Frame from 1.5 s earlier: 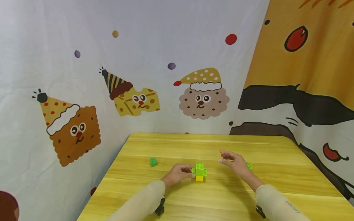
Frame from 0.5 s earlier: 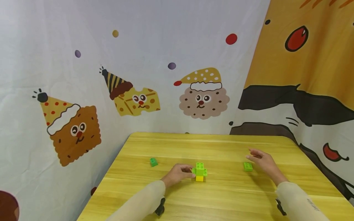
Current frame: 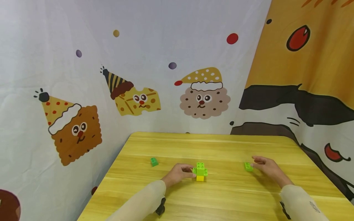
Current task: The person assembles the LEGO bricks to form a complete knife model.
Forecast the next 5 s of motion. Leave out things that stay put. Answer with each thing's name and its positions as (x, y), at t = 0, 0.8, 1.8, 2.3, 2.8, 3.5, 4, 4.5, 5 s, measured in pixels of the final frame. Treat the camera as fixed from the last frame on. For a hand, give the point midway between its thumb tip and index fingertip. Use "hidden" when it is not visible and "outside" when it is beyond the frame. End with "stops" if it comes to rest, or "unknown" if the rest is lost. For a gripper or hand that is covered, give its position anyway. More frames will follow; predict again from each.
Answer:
lime green square brick: (248, 166) (249, 166) (249, 166) (247, 164) (240, 161) (228, 158) (221, 157) (213, 158) (209, 159)
right hand: (254, 161) (252, 167) (252, 167) (251, 164) (244, 162) (230, 160) (222, 158) (215, 159) (212, 160)

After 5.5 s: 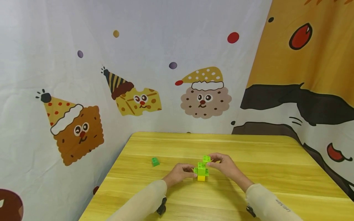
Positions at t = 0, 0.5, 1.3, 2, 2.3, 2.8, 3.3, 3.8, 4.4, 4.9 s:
right hand: (208, 162) (204, 163) stops

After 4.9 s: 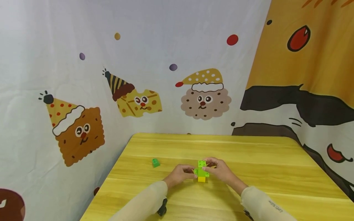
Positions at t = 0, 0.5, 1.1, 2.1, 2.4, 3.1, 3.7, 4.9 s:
dark green curved brick: (155, 163) (155, 163) (155, 163) (155, 163) (155, 163) (155, 163) (156, 163) (166, 157)
left hand: (198, 174) (198, 174) (198, 174) (187, 163) (176, 155) (156, 156) (156, 161) (166, 156)
right hand: (204, 166) (206, 168) (209, 173) stops

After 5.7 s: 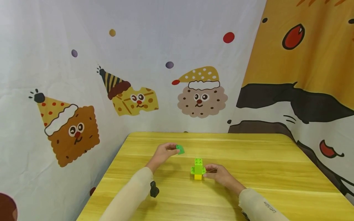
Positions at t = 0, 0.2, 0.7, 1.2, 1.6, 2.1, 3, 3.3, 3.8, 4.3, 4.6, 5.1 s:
dark green curved brick: (180, 149) (186, 149) (196, 153) (198, 157) stops
left hand: (180, 149) (185, 148) (196, 153) (199, 156) (199, 158) (200, 159) (200, 160) (200, 160) (200, 160) (200, 160) (199, 160) (197, 158)

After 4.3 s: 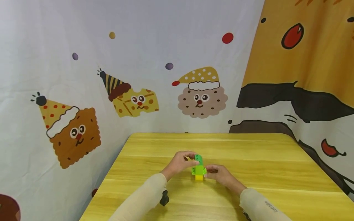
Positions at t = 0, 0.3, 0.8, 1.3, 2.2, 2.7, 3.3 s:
lime green square brick: (199, 166) (199, 166) (199, 167) (199, 164) (198, 161) (198, 160) (198, 158)
dark green curved brick: (199, 160) (199, 160) (199, 160) (198, 158) (198, 154) (199, 152) (198, 151)
left hand: (200, 160) (200, 160) (197, 159) (197, 157) (197, 153) stops

